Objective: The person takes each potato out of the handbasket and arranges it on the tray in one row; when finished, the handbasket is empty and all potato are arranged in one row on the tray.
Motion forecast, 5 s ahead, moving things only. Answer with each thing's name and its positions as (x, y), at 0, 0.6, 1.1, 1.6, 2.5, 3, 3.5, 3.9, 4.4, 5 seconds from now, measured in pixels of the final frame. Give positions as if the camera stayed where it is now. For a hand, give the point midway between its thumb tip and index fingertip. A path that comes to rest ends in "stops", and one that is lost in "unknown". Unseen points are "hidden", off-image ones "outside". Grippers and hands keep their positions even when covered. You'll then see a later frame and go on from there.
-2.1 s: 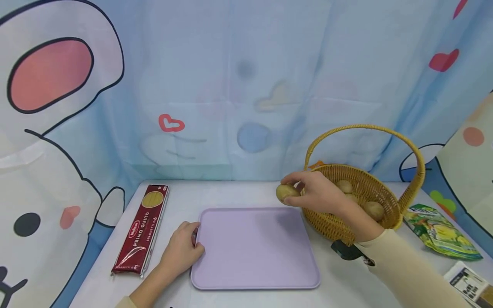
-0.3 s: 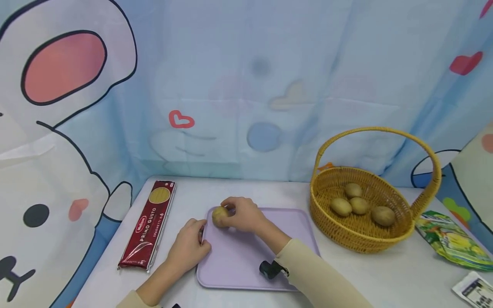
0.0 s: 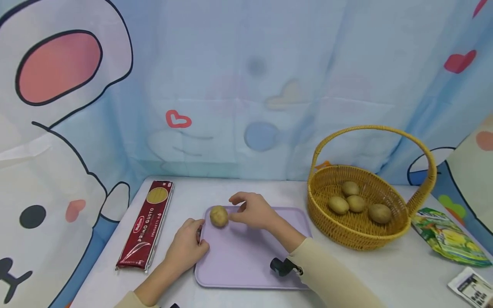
pale yellow potato: (337, 205) (337, 205) (337, 205) (337, 205) (336, 197) (333, 188) (306, 193) (279, 200) (253, 209) (237, 214)
right hand: (244, 207) (280, 191) (322, 177) (340, 184) (341, 195) (339, 186) (312, 191) (287, 199) (262, 207) (246, 209)

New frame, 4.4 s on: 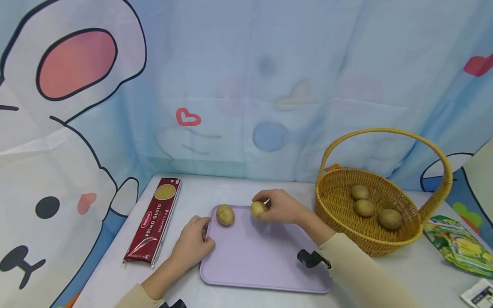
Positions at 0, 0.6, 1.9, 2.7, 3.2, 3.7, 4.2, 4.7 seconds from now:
pale yellow potato: (260, 210) (243, 214) stops
small oval potato: (359, 192) (359, 192) (359, 192) (359, 192) (359, 192) (358, 192) (356, 188) (350, 178)
right hand: (268, 208) (253, 209) (296, 199) (341, 174) (358, 177) (361, 187) (359, 186) (353, 176)

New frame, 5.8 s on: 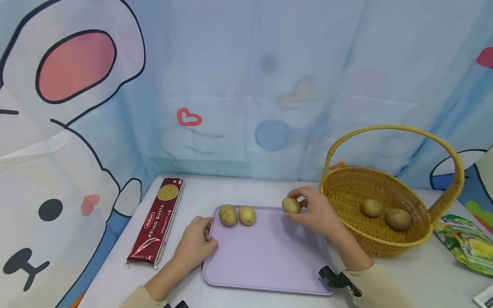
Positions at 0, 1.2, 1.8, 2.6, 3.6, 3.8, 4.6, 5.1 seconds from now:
small oval potato: (291, 206) (267, 217) stops
small yellow-brown potato: (371, 207) (371, 207) (371, 207) (371, 207) (371, 207) (371, 207) (367, 205) (362, 191)
right hand: (300, 206) (279, 212) (317, 186) (364, 175) (369, 186) (368, 188) (376, 203) (368, 191)

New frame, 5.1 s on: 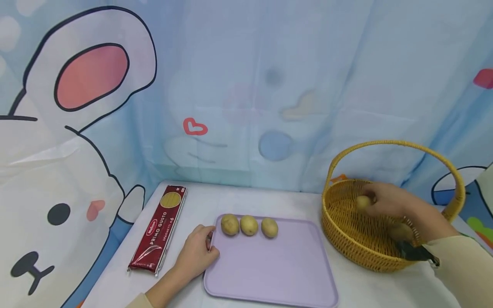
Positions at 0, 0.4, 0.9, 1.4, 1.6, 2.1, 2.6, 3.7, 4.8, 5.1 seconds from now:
small yellow-brown potato: (364, 204) (350, 201) (320, 210) (294, 226) (289, 228) stops
larger dark brown potato: (401, 232) (401, 232) (401, 232) (401, 232) (401, 232) (401, 232) (401, 232) (401, 232) (392, 230) (381, 223)
right hand: (370, 204) (357, 201) (328, 210) (304, 225) (301, 228) (298, 226) (309, 218) (384, 212) (394, 223) (384, 218)

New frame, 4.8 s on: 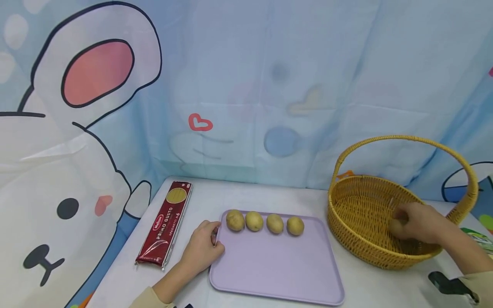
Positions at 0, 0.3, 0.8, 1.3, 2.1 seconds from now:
larger dark brown potato: (401, 228) (389, 220) (361, 209) (323, 214) (316, 226)
right hand: (403, 221) (391, 215) (364, 205) (330, 211) (324, 223)

